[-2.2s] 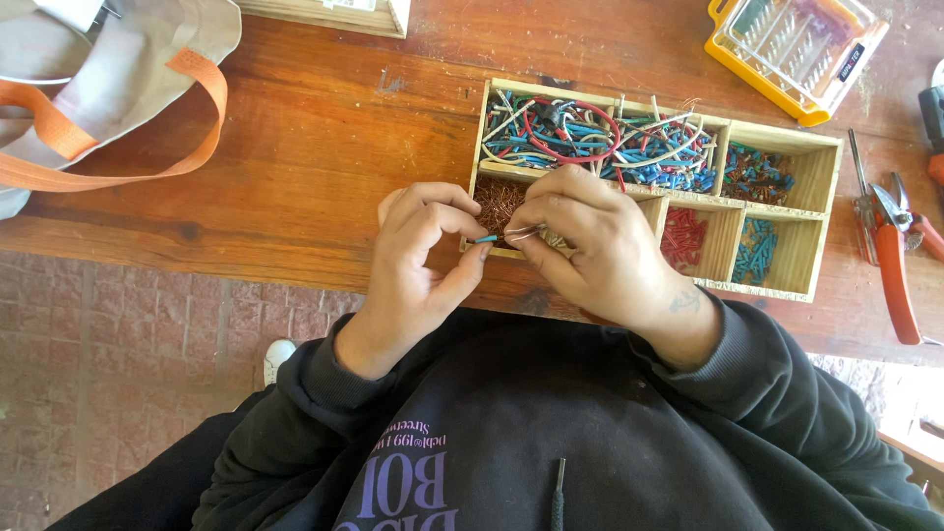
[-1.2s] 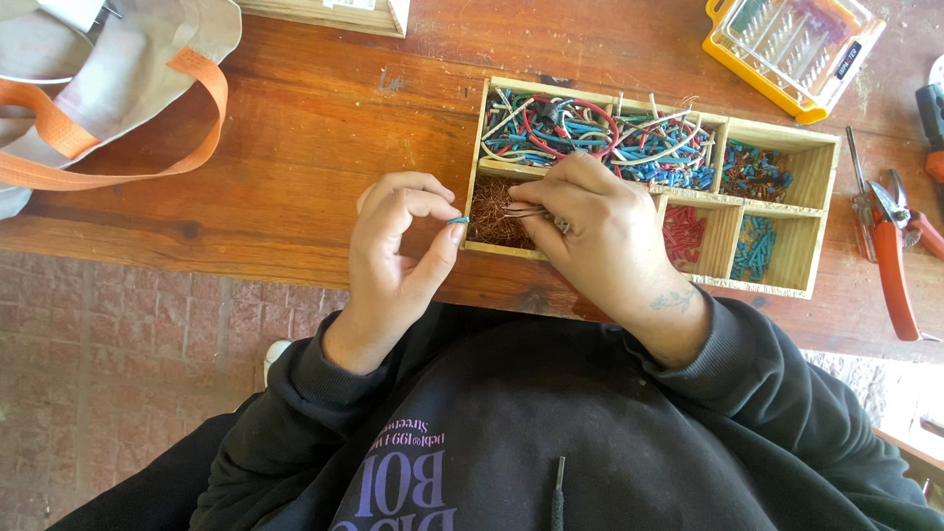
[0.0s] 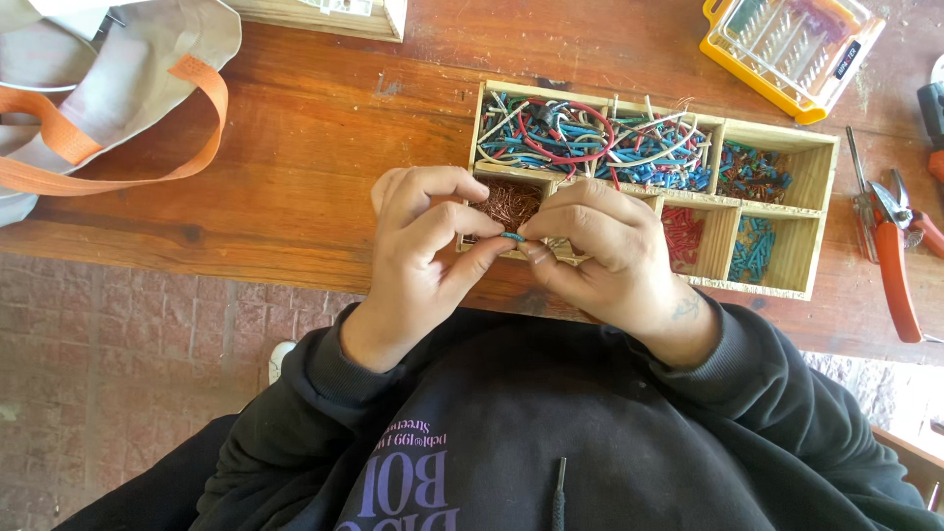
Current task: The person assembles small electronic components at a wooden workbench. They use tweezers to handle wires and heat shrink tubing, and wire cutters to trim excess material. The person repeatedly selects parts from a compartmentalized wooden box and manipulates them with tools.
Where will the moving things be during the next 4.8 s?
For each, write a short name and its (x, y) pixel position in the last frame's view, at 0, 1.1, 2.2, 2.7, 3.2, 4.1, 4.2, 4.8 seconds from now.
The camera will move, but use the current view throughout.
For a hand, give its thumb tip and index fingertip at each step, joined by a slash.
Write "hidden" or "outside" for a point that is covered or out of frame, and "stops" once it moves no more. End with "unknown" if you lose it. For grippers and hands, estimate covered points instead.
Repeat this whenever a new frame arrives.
short blue insulated wire piece: (512, 236) (499, 214) (500, 215) (502, 215) (503, 217) (505, 219) stops
bunch of bare copper wire strands: (535, 242) (522, 214) (516, 218) (513, 218) (509, 216) (521, 219) stops
left hand: (513, 235)/(494, 234) (496, 209)/(499, 210) (500, 204)/(499, 209) (493, 204)/(500, 212) (496, 205)/(499, 212) (485, 201)/(510, 207) (490, 203)/(515, 211) (511, 215)/(514, 210)
right hand: (522, 235)/(527, 231) (546, 216)/(537, 205) (542, 224)/(529, 212) (542, 224)/(530, 224) (530, 223)/(526, 225) (548, 212)/(536, 213) (547, 215)/(533, 212) (540, 219)/(533, 212)

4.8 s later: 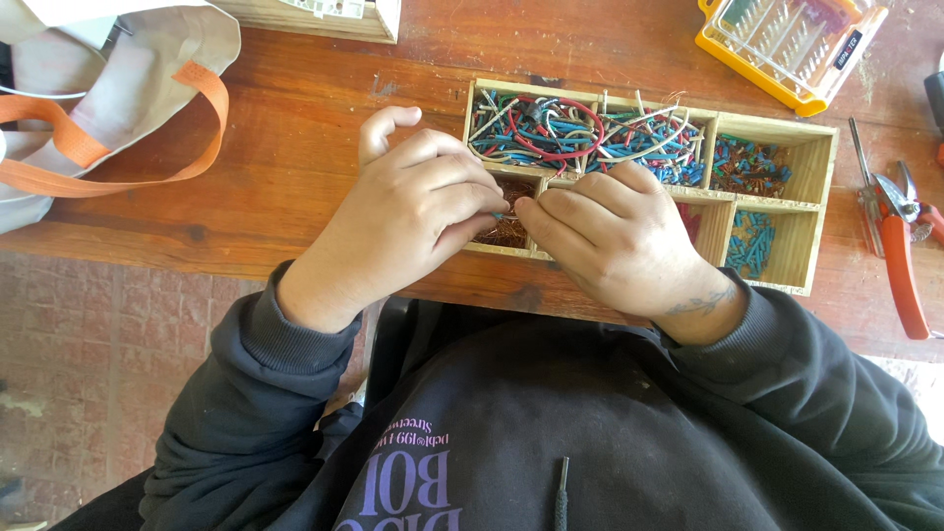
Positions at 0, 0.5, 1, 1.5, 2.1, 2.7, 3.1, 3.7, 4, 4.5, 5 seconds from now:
left hand: (502, 211)/(504, 206) (510, 187)/(504, 197) (519, 210)/(504, 190) (505, 209)/(507, 205) (508, 190)/(499, 209) (514, 193)/(513, 199) (533, 206)/(516, 199) (497, 208)/(504, 210) (514, 201)/(510, 211) (500, 195)/(506, 199) (503, 217)/(512, 208)
right hand: (529, 214)/(522, 207) (535, 210)/(525, 205) (530, 209)/(524, 206) (544, 212)/(530, 209) (539, 215)/(538, 213) (541, 218)/(528, 214) (541, 217)/(540, 221) (549, 221)/(537, 225) (551, 219)/(536, 217) (535, 217)/(531, 227) (543, 216)/(535, 217)

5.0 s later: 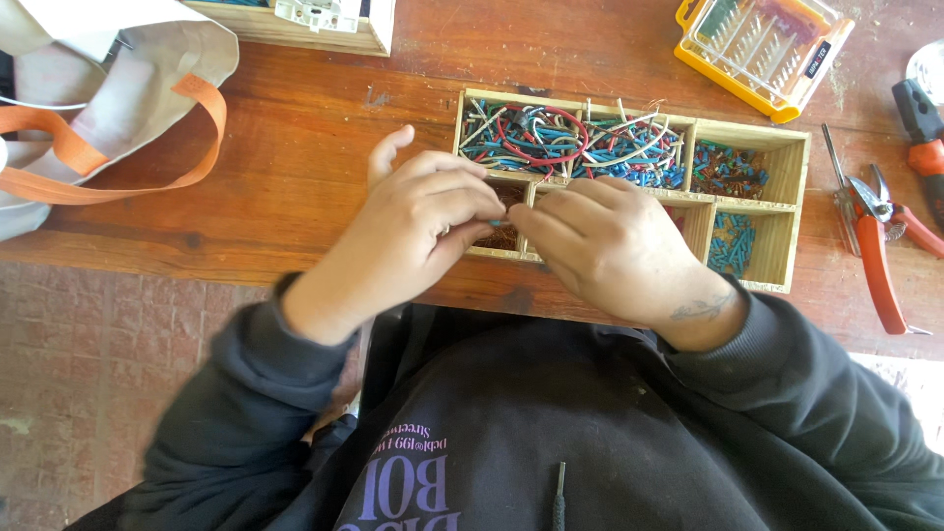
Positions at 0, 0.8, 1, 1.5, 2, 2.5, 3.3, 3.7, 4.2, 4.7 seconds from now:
short blue insulated wire piece: (497, 223) (510, 191) (503, 190) (489, 190) (474, 190) (480, 194) (483, 193) (489, 196) (487, 199) (481, 202)
bunch of bare copper wire strands: (507, 223) (520, 191) (513, 199) (508, 199) (503, 199) (497, 199) (495, 196) (496, 198) (495, 201) (491, 204)
left hand: (492, 218)/(500, 209) (506, 180)/(494, 192) (506, 180)/(502, 191) (485, 193)/(481, 205) (466, 179)/(485, 181) (475, 183)/(491, 179) (481, 188)/(495, 176) (482, 193)/(493, 183) (480, 194)/(489, 187) (471, 193)/(482, 190)
right hand: (530, 215)/(522, 217) (544, 191)/(550, 208) (534, 199)/(546, 214) (560, 209)/(572, 217) (513, 212)/(506, 196) (506, 206)/(500, 197) (507, 197)/(503, 200) (502, 195)/(512, 207) (498, 199)/(512, 212) (491, 202)/(513, 218)

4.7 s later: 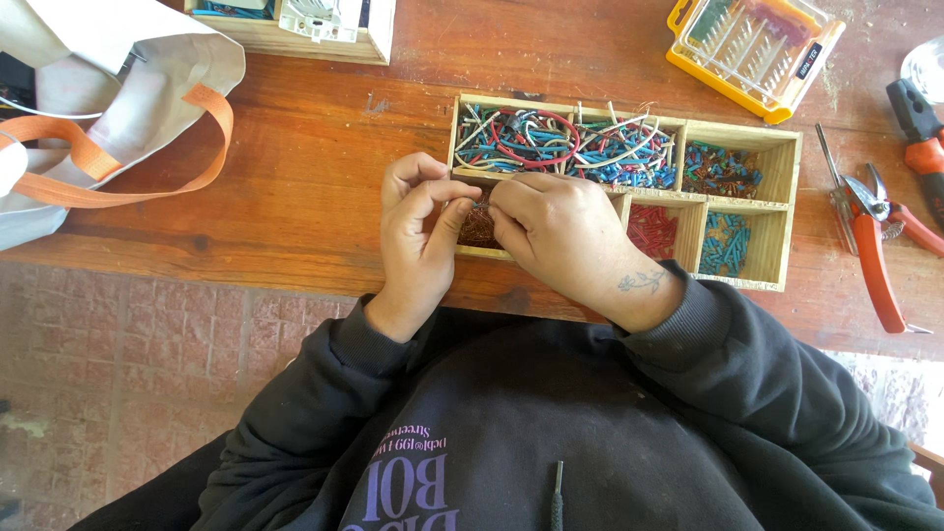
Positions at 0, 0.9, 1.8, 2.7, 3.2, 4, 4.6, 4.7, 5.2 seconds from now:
short blue insulated wire piece: (476, 204) (472, 205) (471, 208) (450, 203) (459, 201) (464, 202) (470, 202) (468, 201) (458, 197)
left hand: (467, 195)/(478, 192) (465, 199)/(470, 193) (475, 208)/(469, 207) (456, 201)/(453, 203) (463, 202)/(467, 199) (464, 203)/(474, 192) (470, 204)/(478, 192) (469, 204)/(477, 191) (454, 197)/(467, 192)
right hand: (486, 203)/(509, 219) (488, 206)/(514, 225) (495, 218)/(509, 226) (494, 222)/(511, 230) (501, 218)/(518, 226) (508, 215)/(506, 206) (506, 217)/(505, 212) stops

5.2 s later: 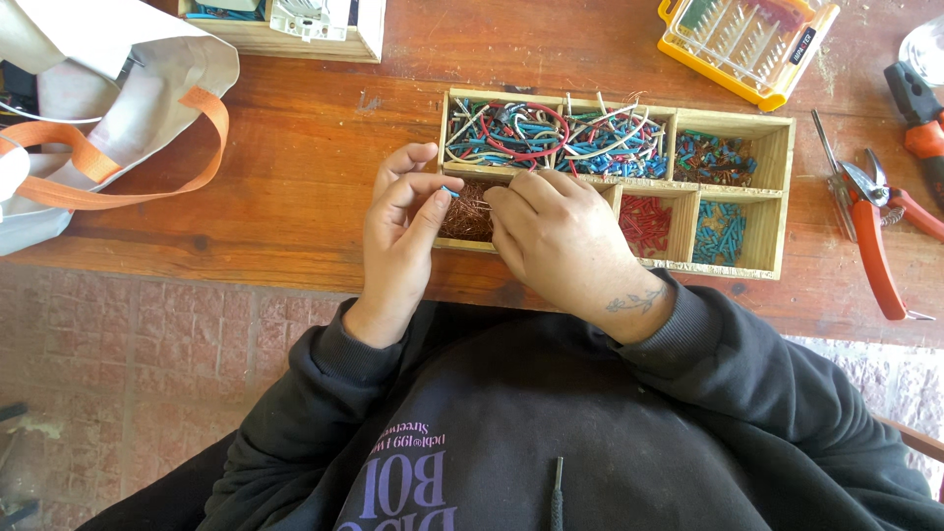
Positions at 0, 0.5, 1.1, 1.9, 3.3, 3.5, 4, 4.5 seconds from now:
short blue insulated wire piece: (450, 192) (460, 197) (459, 196) (454, 194) (462, 197) (451, 190) (431, 181) (431, 181)
left hand: (445, 191)/(459, 186) (457, 198)/(468, 188) (454, 197)/(467, 190) (445, 194)/(461, 186) (461, 199)/(468, 187) (451, 194)/(461, 183) (427, 177)/(447, 173) (426, 178)/(447, 172)
right hand: (492, 210)/(505, 213) (488, 209)/(499, 209) (493, 209)/(506, 214) (483, 205)/(491, 203) (489, 205)/(502, 208) (490, 205)/(502, 212) (496, 201)/(504, 205) (493, 201)/(493, 193)

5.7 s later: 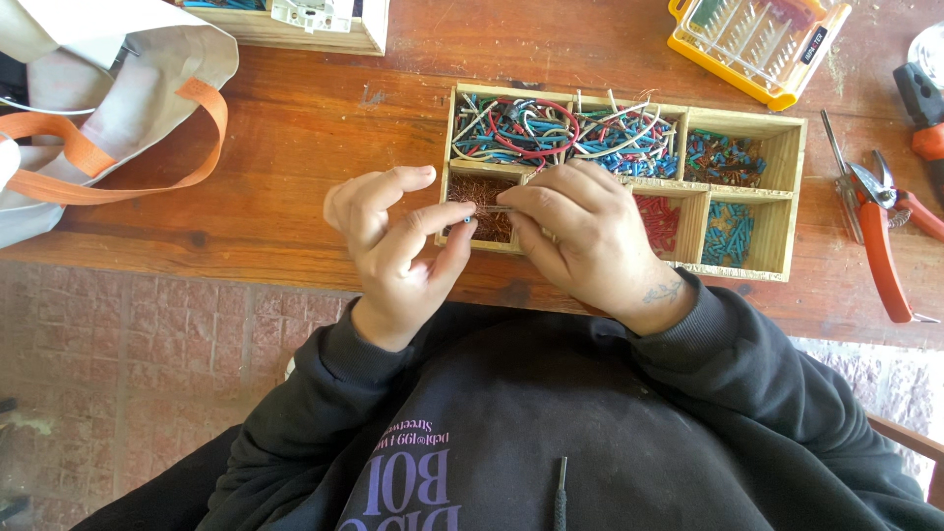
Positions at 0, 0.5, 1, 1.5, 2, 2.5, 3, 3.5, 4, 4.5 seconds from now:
short blue insulated wire piece: (468, 220) (475, 213) (478, 214) (487, 211) (487, 203) (487, 194) (490, 195) (494, 192) (500, 191) hidden
bunch of bare copper wire strands: (494, 208) (494, 210) (496, 211) (497, 210) (493, 208) (505, 193) (506, 193) (507, 192) (513, 187) (500, 193)
left hand: (475, 220)/(477, 210) (487, 204)/(477, 207) (485, 201)/(475, 207) (487, 200)/(478, 205) (489, 198)/(482, 205) (492, 191)/(477, 187) (488, 190)/(479, 193) (486, 184)/(489, 191) (491, 184)/(489, 192) (479, 201)/(482, 206)
right hand: (510, 208)/(504, 202) (519, 206)/(512, 207) (519, 205)/(513, 205) (525, 208)/(516, 205) (509, 213)/(515, 213) (532, 188)/(520, 191) (528, 188)/(520, 194) (528, 189)/(518, 196) (529, 182)/(523, 185) (536, 185)/(536, 210)

